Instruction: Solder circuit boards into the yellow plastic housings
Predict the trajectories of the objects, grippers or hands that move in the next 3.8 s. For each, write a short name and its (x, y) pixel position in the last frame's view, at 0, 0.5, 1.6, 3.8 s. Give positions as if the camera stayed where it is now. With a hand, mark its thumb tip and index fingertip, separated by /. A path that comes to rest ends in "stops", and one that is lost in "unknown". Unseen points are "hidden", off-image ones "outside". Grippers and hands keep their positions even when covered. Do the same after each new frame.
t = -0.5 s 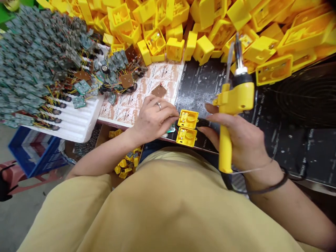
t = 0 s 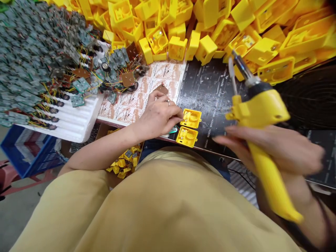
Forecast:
yellow soldering gun: (242, 124) (245, 145) hidden (219, 83)
yellow plastic housing: (206, 50) (206, 50) (206, 50) (192, 107)
wired circuit boards with speaker: (168, 112) (166, 111) (166, 111) (167, 122)
left hand: (179, 116)/(179, 121) (177, 118)/(177, 122) (180, 119)/(178, 120) (154, 117)/(161, 110)

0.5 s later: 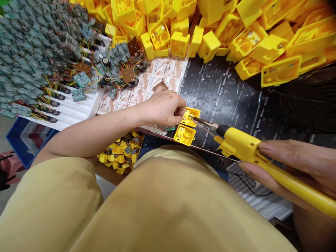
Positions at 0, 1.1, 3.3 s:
yellow soldering gun: (243, 146) hidden (219, 81)
yellow plastic housing: (209, 46) (209, 46) (191, 105)
wired circuit boards with speaker: (165, 109) (165, 109) (165, 119)
left hand: (176, 116)/(175, 120) (178, 117)/(177, 118) (153, 114)/(160, 107)

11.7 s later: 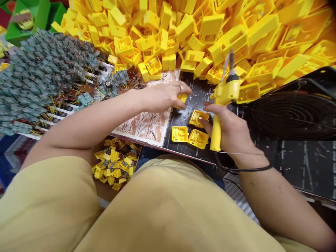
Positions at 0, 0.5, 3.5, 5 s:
yellow soldering gun: (225, 96) (220, 102) (232, 149) hidden
yellow plastic housing: (200, 118) (200, 122) (207, 126) (207, 126)
yellow plastic housing: (182, 98) (183, 118) (188, 127) (188, 127)
wired circuit boards with speaker: hidden hidden (153, 121) (170, 119)
left hand: (167, 103)/(181, 113) (184, 123)/(190, 111) (174, 127)/(176, 129) (178, 119)/(178, 121)
right hand: (201, 120)/(203, 111) (197, 126)/(200, 115) (236, 163)/(245, 143) unknown

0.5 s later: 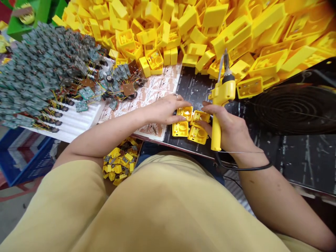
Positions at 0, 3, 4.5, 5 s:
yellow soldering gun: (222, 96) (233, 141) hidden hidden
yellow plastic housing: (201, 118) (208, 121) stops
yellow plastic housing: (184, 113) (190, 122) stops
wired circuit boards with speaker: hidden (154, 116) (171, 114) (172, 124)
left hand: (186, 117)/(192, 106) (175, 121)/(177, 123) (180, 114)/(179, 116) (178, 120)/(178, 121)
right hand: (198, 121)/(202, 110) (237, 155)/(247, 135) unknown

